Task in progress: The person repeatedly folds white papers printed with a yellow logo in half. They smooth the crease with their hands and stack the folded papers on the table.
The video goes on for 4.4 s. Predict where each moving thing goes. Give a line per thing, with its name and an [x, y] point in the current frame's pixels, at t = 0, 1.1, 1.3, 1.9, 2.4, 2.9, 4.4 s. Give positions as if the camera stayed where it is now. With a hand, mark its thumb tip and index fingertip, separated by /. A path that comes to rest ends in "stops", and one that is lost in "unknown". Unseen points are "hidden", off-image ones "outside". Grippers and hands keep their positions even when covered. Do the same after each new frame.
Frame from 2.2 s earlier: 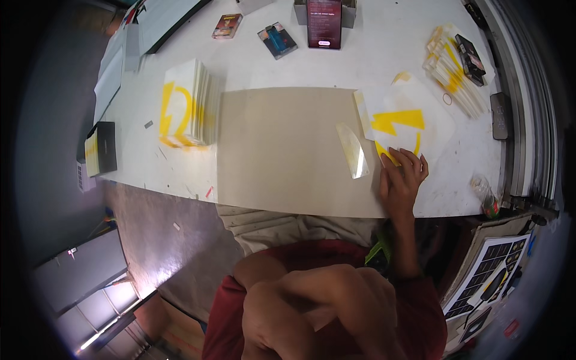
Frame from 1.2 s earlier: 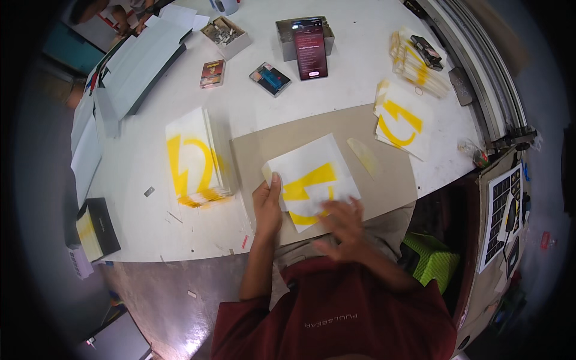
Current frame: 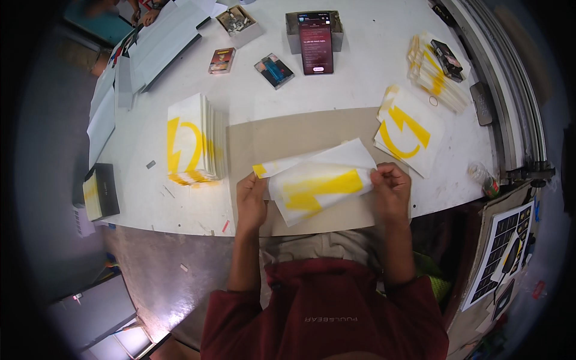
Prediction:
white paper with yellow logo: [315, 180] [305, 174] [305, 172] [304, 173] [304, 147] [297, 144] [300, 149]
left hand: [263, 173]/[276, 170] [255, 175]/[242, 163] [259, 170]/[258, 163] [274, 161]/[285, 169] [279, 157]/[273, 132] [304, 188]/[304, 167] [292, 204]/[276, 173]
right hand: [369, 170]/[371, 171] [340, 157]/[327, 160] [340, 153]/[328, 158] [337, 154]/[325, 161] [334, 177]/[329, 150] [323, 158]/[330, 142] [319, 197]/[320, 176]

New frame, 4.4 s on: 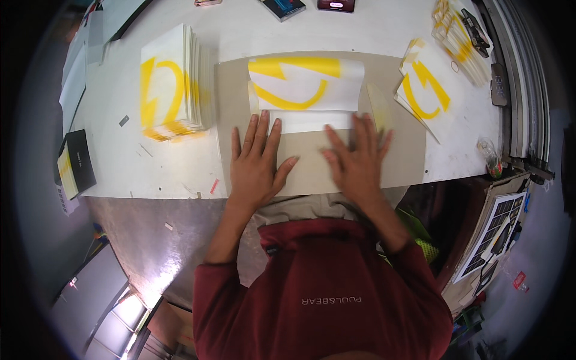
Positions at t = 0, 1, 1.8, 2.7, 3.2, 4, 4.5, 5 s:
white paper with yellow logo: [306, 94] [310, 117] [308, 112] [311, 101] [310, 115] stops
left hand: [293, 159]/[276, 122] [318, 155]/[316, 124] [300, 159]/[284, 89] [301, 143]/[290, 80] [294, 149]/[301, 132] [319, 172]/[310, 147] [324, 172]/[309, 146] [324, 171]/[310, 147]
right hand: [326, 152]/[329, 128] [358, 96]/[365, 76] [338, 151]/[330, 85] [335, 134]/[330, 96] [330, 147]/[324, 134] [331, 160]/[327, 147] [332, 159]/[328, 146] unknown

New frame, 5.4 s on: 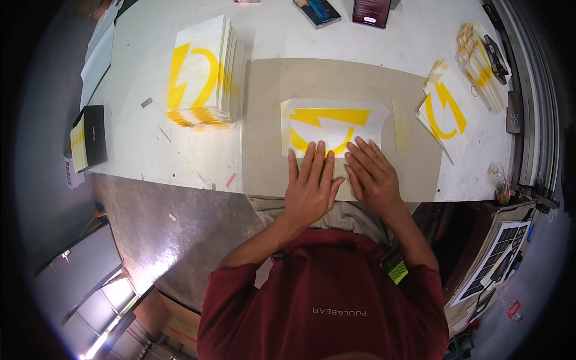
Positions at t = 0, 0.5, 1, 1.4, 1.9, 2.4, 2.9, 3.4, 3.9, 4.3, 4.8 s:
left hand: [339, 179]/[330, 154] [339, 180]/[330, 155] [339, 180]/[329, 154] [339, 180]/[329, 154] [340, 179]/[331, 154] [317, 174]/[309, 148] [306, 157]/[309, 145] [303, 158]/[307, 148] [302, 155]/[307, 145] [290, 155]/[295, 143] [342, 176]/[343, 152]

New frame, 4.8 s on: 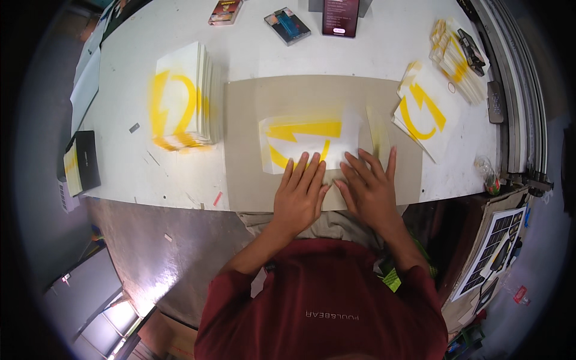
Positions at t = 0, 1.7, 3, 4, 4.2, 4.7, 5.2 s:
white paper with yellow logo: [311, 140] hidden [323, 134] [313, 124] [314, 124] [312, 122] [309, 119]
clear yellowish plastic scraper: [378, 130] [382, 140] [387, 131] [330, 190] [324, 182] [321, 161] [370, 159]
right hand: [342, 184]/[344, 163] [386, 153]/[400, 153] [383, 126]/[387, 116] [347, 204]/[340, 193] [348, 194]/[339, 185] [336, 158]/[329, 151] [374, 170]/[381, 158]

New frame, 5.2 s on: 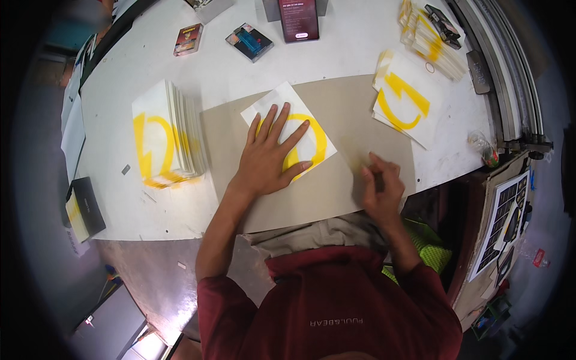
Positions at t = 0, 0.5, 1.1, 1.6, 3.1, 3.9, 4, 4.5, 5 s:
white paper with yellow logo: [289, 131] [289, 132] [291, 135] [273, 157] [152, 133] stops
white paper with yellow logo: [409, 100] [409, 100] [409, 100] [409, 100] [391, 93] [281, 155] [277, 158] [263, 171] [274, 168]
white paper with yellow logo: hidden hidden hidden hidden hidden [317, 103] [310, 107] [293, 118] [399, 84]
clear yellowish plastic scraper: [357, 160] [342, 189] [381, 153] hidden hidden [395, 146] stops
left hand: [309, 164]/[307, 124] [307, 161]/[307, 125] [316, 182]/[312, 175] [238, 175]/[207, 145] [187, 168]/[170, 158] [256, 158]/[265, 151] [249, 165]/[258, 156] [235, 182]/[243, 175] [229, 167]/[245, 162]
right hand: [363, 170]/[368, 156] [343, 193]/[346, 180] [365, 160]/[369, 151] [350, 158]/[356, 132] [418, 132]/[417, 124] [359, 145]/[364, 149] [352, 143]/[362, 143] [327, 146]/[344, 141] [436, 104]/[448, 100]

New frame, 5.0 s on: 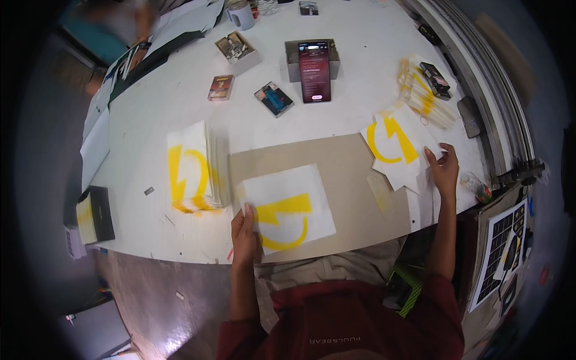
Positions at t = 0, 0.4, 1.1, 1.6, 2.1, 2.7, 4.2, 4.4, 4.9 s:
white paper with yellow logo: [287, 209] [291, 202] [320, 195] [316, 191] [316, 201] [318, 218] [322, 222] [322, 228] [322, 199]
left hand: [248, 205]/[262, 202] [247, 202]/[265, 199] [283, 190]/[290, 185] [292, 201]/[287, 184] [295, 218]/[289, 194] [299, 236]/[292, 213] [302, 229]/[303, 208] [302, 225]/[301, 204] [269, 216]/[246, 205]
right hand: [428, 153]/[439, 148] [336, 194]/[336, 187] [360, 188]/[362, 186] [345, 209]/[339, 195] [342, 225]/[334, 212] [347, 232]/[341, 225] [342, 256]/[334, 229] [345, 261]/[336, 240] [347, 205]/[348, 197]

